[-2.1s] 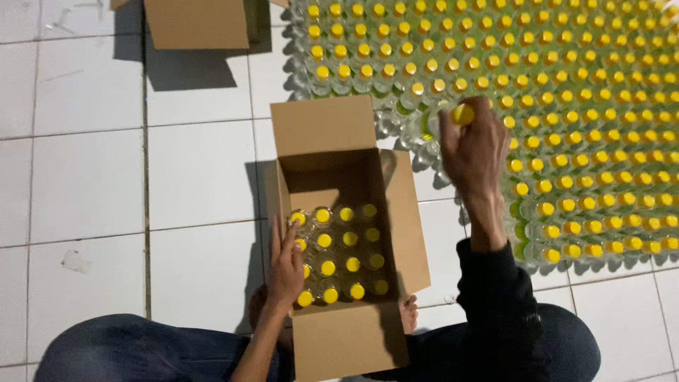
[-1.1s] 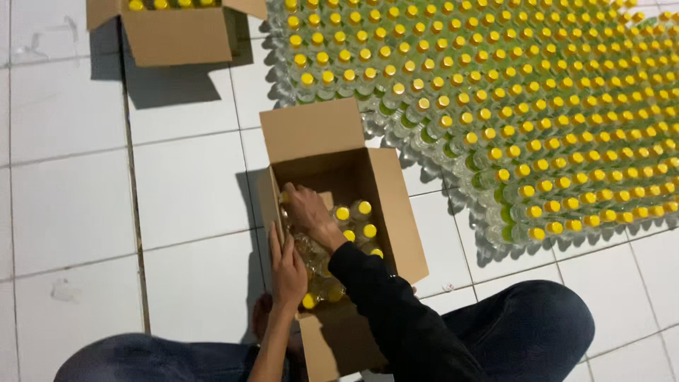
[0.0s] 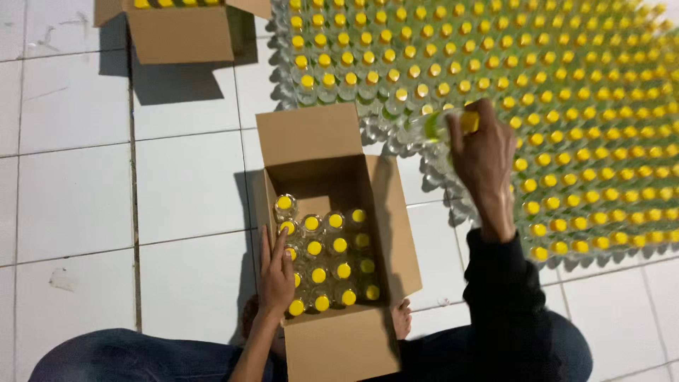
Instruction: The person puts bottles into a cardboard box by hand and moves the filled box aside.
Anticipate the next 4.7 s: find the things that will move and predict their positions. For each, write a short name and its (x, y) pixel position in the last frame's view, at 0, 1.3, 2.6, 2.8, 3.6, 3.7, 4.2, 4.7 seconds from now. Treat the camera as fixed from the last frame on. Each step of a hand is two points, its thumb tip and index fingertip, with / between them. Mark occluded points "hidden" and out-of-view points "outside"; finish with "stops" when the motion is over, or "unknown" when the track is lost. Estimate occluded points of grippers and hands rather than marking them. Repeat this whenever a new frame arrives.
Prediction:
yellow-capped clear bottle: (443, 125) (305, 203) stops
yellow-capped clear bottle: hidden (473, 153) (328, 202) stops
yellow-capped clear bottle: (502, 192) (502, 192) (502, 192) (502, 192) (498, 193) (498, 192) (376, 172) (350, 197)
right hand: (449, 113)/(465, 119) (463, 143)/(470, 143) (326, 208)/(327, 193) (320, 210)/(328, 191) (489, 186)/(503, 186) (490, 185)/(504, 188) (386, 171)/(394, 156) (349, 191)/(352, 191)

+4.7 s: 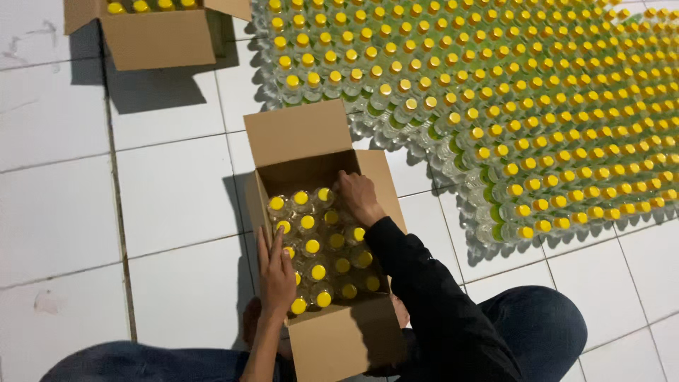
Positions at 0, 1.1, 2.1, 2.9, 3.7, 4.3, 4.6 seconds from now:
yellow-capped clear bottle: (478, 158) (483, 139) (273, 184) (270, 179) stops
yellow-capped clear bottle: (406, 109) (406, 109) (406, 109) (405, 116) (311, 159) (295, 176) (297, 176)
right hand: (343, 185)/(346, 184) (476, 130)/(488, 133) (267, 187)/(261, 169) (402, 108)/(412, 103) (307, 164)/(315, 156) (291, 182)/(293, 170) (290, 183)/(300, 168)

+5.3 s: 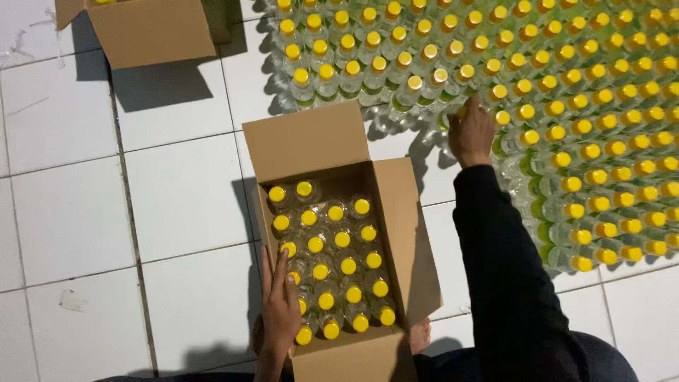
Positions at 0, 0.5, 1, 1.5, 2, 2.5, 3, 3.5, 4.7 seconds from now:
cardboard box of bottles: (329, 257) (329, 257) (329, 257) (329, 257) (329, 257) (329, 257) (329, 257) (324, 257) (239, 207)
yellow-capped clear bottle: (458, 117) (355, 189) (329, 188) stops
yellow-capped clear bottle: hidden hidden hidden hidden (485, 127) (437, 153) (352, 183) (345, 185) (345, 185)
left hand: (289, 275)/(286, 249) (285, 281)/(282, 254) (283, 284)/(281, 258) (283, 281)/(280, 254) (292, 277)/(286, 250) (282, 277)/(279, 250) (282, 280)/(277, 255) (272, 280)/(261, 259) (177, 244)/(184, 242)
right hand: (450, 116)/(466, 107) (369, 181)/(382, 163) (321, 193)/(330, 186) (411, 116)/(417, 109) (474, 120)/(492, 120) (454, 139)/(474, 136) (355, 192)/(355, 176) (379, 247)/(393, 226) (289, 216)/(287, 183)

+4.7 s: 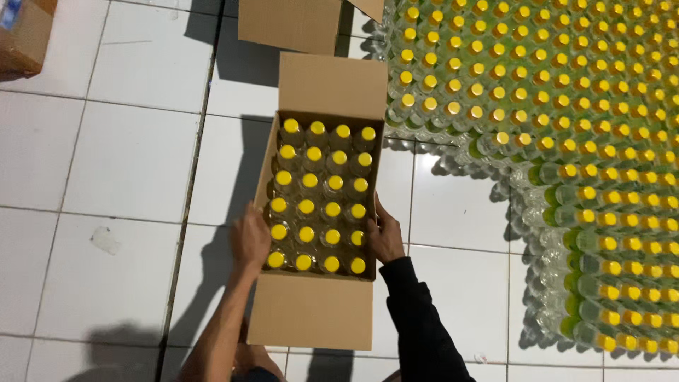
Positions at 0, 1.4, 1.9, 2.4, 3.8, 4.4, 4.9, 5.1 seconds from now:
cardboard box of bottles: (321, 197) (282, 80) (279, 62) (292, 45) hidden hidden outside outside
empty cardboard box: hidden hidden hidden hidden outside hidden (328, 209) (410, 257)
left hand: (259, 213)/(261, 213) (230, 76)/(229, 76) (219, 50)/(220, 53) (248, 9)/(247, 18) unknown
right hand: (370, 220)/(375, 189) (330, 82)/(336, 59) (333, 52)/(328, 29) unknown

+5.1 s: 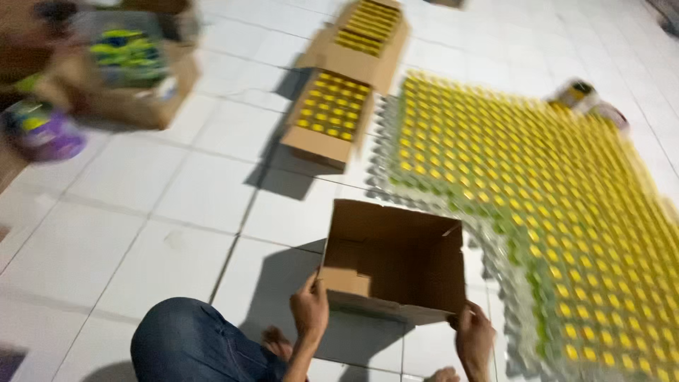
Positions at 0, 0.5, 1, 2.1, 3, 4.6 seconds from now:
empty cardboard box: (393, 263) (411, 263) (402, 268) (401, 276) (391, 283) (384, 284)
left hand: (317, 280)/(321, 271) (334, 239)/(321, 239) (309, 246)/(290, 242) (408, 330)/(397, 324) (378, 355)/(390, 335) (336, 342)/(356, 330)
right hand: (467, 307)/(461, 300) (450, 292)/(462, 281) (465, 295)/(475, 294) (436, 307)/(442, 292) (430, 304)/(434, 295) (404, 237)/(407, 249)

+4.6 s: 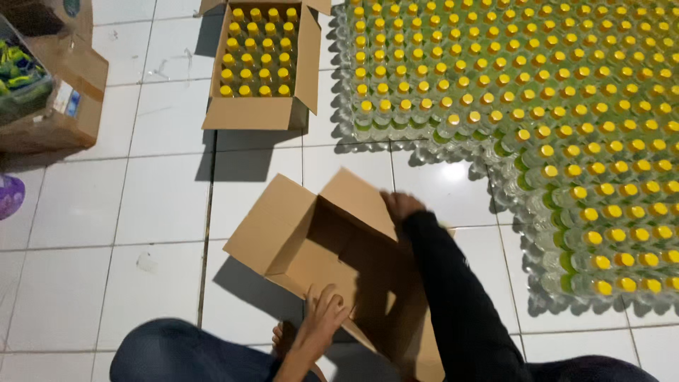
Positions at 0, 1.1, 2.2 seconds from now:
empty cardboard box: (350, 271) (329, 254) (402, 234)
left hand: (326, 329)/(344, 312) outside outside
right hand: (378, 193)/(389, 202) (453, 219)/(453, 214) (433, 262)/(442, 242)

